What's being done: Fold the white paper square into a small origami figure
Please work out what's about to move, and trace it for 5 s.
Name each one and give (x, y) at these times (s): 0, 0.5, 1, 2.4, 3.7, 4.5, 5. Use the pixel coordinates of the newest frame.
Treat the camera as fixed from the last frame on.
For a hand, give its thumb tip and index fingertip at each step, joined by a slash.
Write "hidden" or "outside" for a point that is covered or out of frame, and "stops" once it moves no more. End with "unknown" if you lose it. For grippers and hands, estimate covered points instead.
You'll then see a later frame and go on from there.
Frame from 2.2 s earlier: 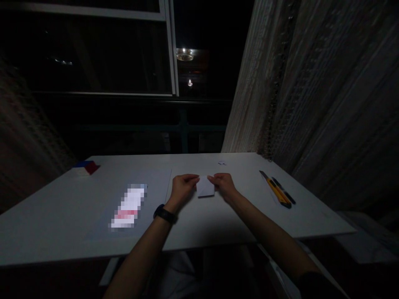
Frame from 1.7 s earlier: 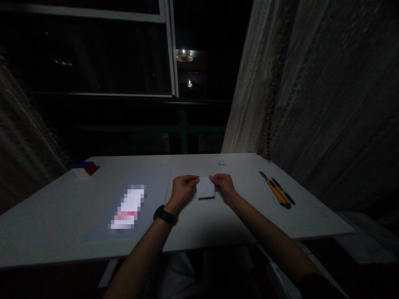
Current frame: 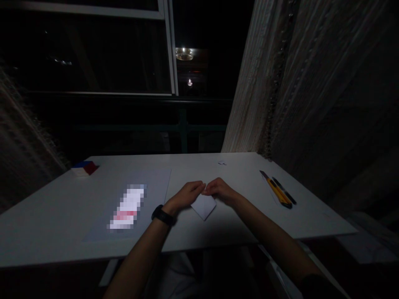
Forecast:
small folded white paper: (204, 204) (210, 209) (210, 210) (204, 199) (199, 193) (207, 192) (210, 186)
left hand: (206, 186)/(201, 195) (213, 188)/(207, 197) (212, 189)/(206, 199) (204, 180)/(198, 190) (198, 177)/(196, 187) (202, 185)/(201, 191) (197, 181)/(200, 183)
right hand: (203, 194)/(208, 195) (211, 196)/(215, 200) (210, 200)/(221, 203) (211, 193)/(221, 202) (201, 184)/(205, 188) (206, 180)/(208, 183) (211, 176)/(212, 179)

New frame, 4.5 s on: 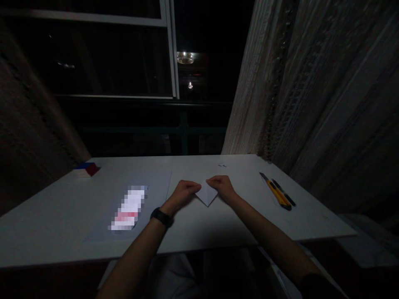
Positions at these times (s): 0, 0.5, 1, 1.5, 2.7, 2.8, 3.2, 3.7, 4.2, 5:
small folded white paper: (207, 194) (210, 188) (203, 194) (195, 192) (201, 182) (200, 183) (202, 182) (199, 183) (197, 182) (199, 186)
left hand: (202, 187)/(202, 192) (198, 182)/(200, 184) (200, 184)/(200, 185) (193, 177)/(192, 182) (196, 180)/(196, 185) (196, 180)/(196, 186) (195, 176)/(199, 179) (195, 176)/(200, 177) (193, 177)/(192, 182) (198, 181)/(197, 185)
right hand: (207, 182)/(208, 184) (211, 178)/(212, 180) (206, 184)/(205, 185) (204, 190)/(203, 192) (198, 190)/(203, 172) (197, 193)/(202, 173) (198, 191)/(204, 170) (200, 189)/(201, 173) (207, 186)/(205, 178) (205, 193)/(201, 188)

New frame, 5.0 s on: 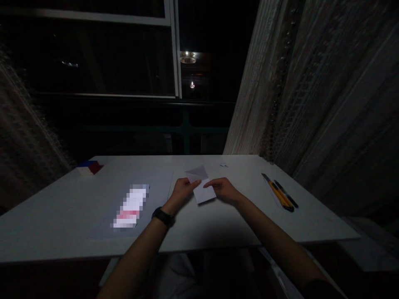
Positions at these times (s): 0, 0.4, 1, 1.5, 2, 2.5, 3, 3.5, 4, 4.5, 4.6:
small folded white paper: (201, 186) (201, 186) (201, 181) (199, 181) (201, 182) (200, 182) (201, 182) (200, 181) (199, 178) (201, 197) (203, 197)
left hand: (201, 181)/(200, 184) (201, 181)/(200, 185) (202, 181)/(198, 190) (205, 191)/(202, 187) (204, 189)/(202, 187) (204, 189)/(203, 185) (206, 190)/(203, 191) (204, 187)/(203, 185) (203, 184)/(201, 183) (201, 184)/(202, 178) (202, 187)/(203, 184)
right hand: (207, 193)/(204, 188) (206, 199)/(202, 193) (207, 186)/(207, 188) (209, 181)/(208, 184) (210, 178)/(212, 184) (209, 179)/(209, 188) (210, 178)/(212, 186) (212, 176)/(213, 180) (209, 179)/(208, 182) (206, 191)/(209, 193) (206, 189)/(206, 191)

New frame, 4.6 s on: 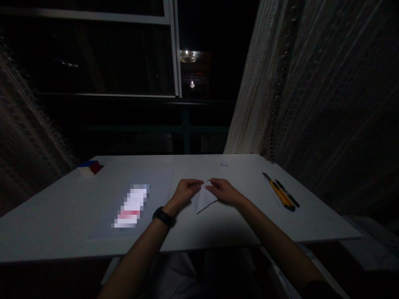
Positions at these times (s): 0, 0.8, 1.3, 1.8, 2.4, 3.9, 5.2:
small folded white paper: (203, 197) (209, 194) (210, 196) (209, 196) (209, 197) (207, 197) (209, 207)
left hand: (203, 187)/(204, 184) (205, 186)/(201, 186) (203, 189)/(201, 188) (204, 188)/(202, 190) (204, 190)/(202, 189) (203, 189)/(205, 190) (206, 195)/(203, 198)
right hand: (207, 189)/(207, 191) (209, 182)/(207, 179) (209, 187)/(207, 181) (209, 188)/(206, 181) (210, 189)/(205, 182) (206, 189)/(201, 182) (205, 195)/(202, 190)

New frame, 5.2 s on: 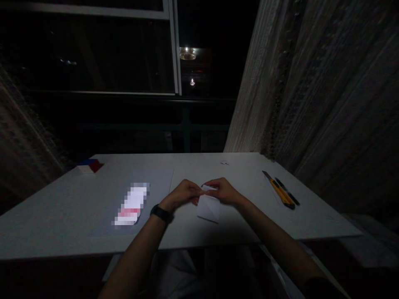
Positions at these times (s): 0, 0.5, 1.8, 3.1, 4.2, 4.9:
small folded white paper: (209, 205) (209, 195) (207, 197) (207, 196) (206, 192) (207, 189)
left hand: (206, 194)/(203, 196) (204, 185)/(202, 189) (205, 187)/(200, 189) (203, 187)/(200, 188) (198, 187)/(201, 182) (199, 181)/(201, 181)
right hand: (205, 193)/(202, 188) (209, 188)/(207, 182) (210, 187)/(206, 184) (209, 188)/(207, 184) (214, 189)/(206, 182) (209, 187)/(206, 180)

